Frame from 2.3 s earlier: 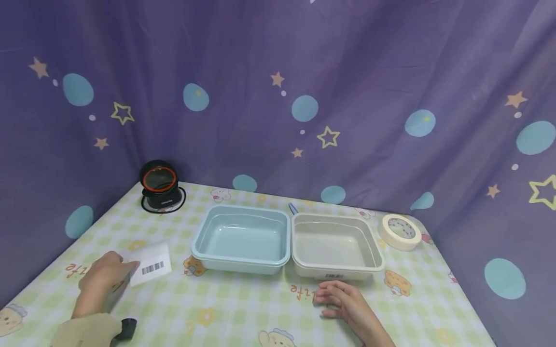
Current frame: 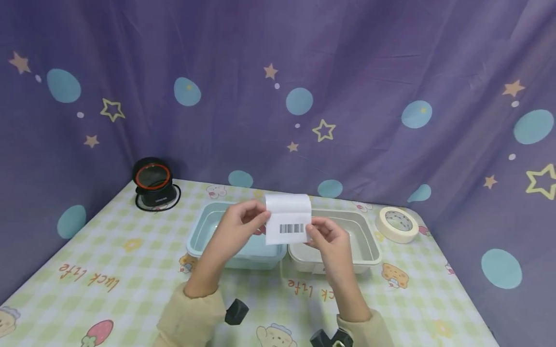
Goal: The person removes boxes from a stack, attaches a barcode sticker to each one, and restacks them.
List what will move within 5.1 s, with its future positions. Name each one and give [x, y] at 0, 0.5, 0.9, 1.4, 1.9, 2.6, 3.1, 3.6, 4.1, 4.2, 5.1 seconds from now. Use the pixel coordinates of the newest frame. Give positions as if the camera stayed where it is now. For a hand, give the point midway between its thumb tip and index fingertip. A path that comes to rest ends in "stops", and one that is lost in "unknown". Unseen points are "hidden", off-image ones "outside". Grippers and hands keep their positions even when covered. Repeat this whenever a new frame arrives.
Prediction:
barcode sticker: [291, 228] [302, 220] [304, 220] [290, 225] [292, 233] [291, 234] [300, 229] [323, 216] [335, 211] [334, 211] [321, 215]
white sticker backing sheet: [288, 216] [301, 208] [303, 207] [290, 216] [275, 218] [272, 218] [282, 220] [298, 217] [286, 209] [275, 213] [151, 229]
left hand: [263, 216] [272, 231] [276, 235] [286, 238] [287, 239] [287, 240] [288, 239] [283, 231] [263, 222] [254, 218] [135, 232]
right hand: [302, 224] [313, 219] [317, 214] [286, 232] [287, 235] [287, 235] [302, 224] [334, 212] [351, 208] [350, 208] [336, 212]

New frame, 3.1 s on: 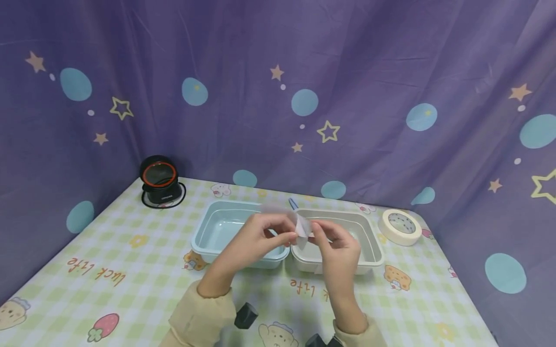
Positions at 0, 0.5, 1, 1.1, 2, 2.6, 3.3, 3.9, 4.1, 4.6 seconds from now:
barcode sticker: [303, 228] [327, 216] [339, 211] [338, 211] [323, 215] [321, 217] [306, 221] [285, 235] [287, 238] [276, 228]
white sticker backing sheet: [287, 217] [303, 214] [291, 206] [280, 210] [160, 224] [152, 248] [134, 260] stops
left hand: [291, 238] [287, 230] [267, 221] [259, 216] [142, 228] [135, 252] [188, 238] [270, 243] [277, 238] [264, 238]
right hand: [306, 224] [337, 212] [354, 209] [353, 209] [339, 212] [334, 213] [319, 217] [291, 229] [285, 233] [266, 242]

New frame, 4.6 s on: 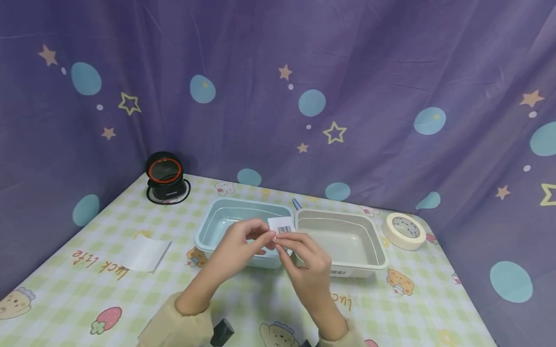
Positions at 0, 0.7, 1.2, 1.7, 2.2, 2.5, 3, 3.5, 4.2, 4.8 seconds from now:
barcode sticker: [281, 227] [258, 256] [241, 277] [241, 271] [239, 268] stops
left hand: [268, 237] [234, 262] [221, 280] [219, 275] [217, 272] [216, 271] [216, 270] [215, 268] [219, 267] [221, 263]
right hand: [270, 241] [266, 259] [248, 282] [247, 274] [246, 271] stops

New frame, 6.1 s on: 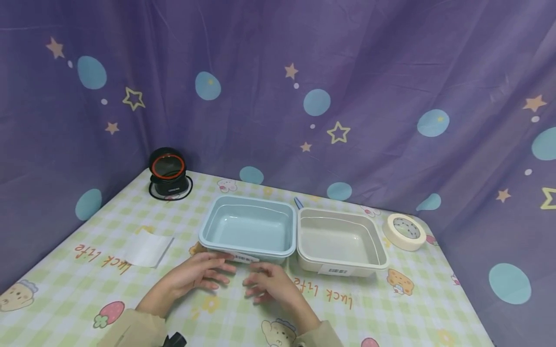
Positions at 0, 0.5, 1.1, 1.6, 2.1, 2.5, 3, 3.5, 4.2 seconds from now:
left hand: [222, 259] [222, 259] [222, 262] [221, 260] [221, 262] [221, 262] [231, 265] [237, 264] [215, 256]
right hand: [241, 271] [241, 262] [245, 268] [244, 263] [248, 264] [247, 261] [249, 265] [259, 262] [318, 278]

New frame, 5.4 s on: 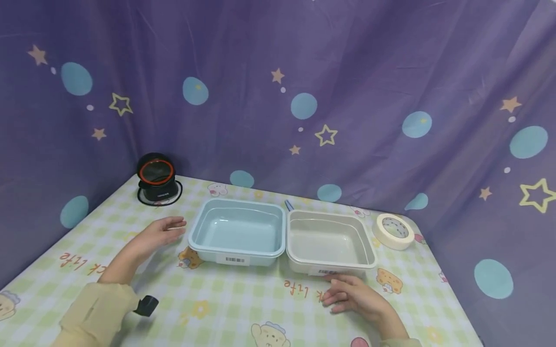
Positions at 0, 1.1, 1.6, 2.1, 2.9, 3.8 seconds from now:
light blue plastic box: [238, 232] [239, 232] [247, 235] [277, 252] [283, 264] [284, 268]
beige plastic box: [330, 243] [331, 243] [341, 212] [306, 220] [290, 227] [289, 233]
barcode sticker: [235, 259] [235, 259] [244, 264] [278, 272] stops
left hand: [178, 224] [190, 227] [199, 231] [234, 238] stops
right hand: [322, 281] [368, 246] [378, 224] [349, 223] [334, 226] [330, 237]

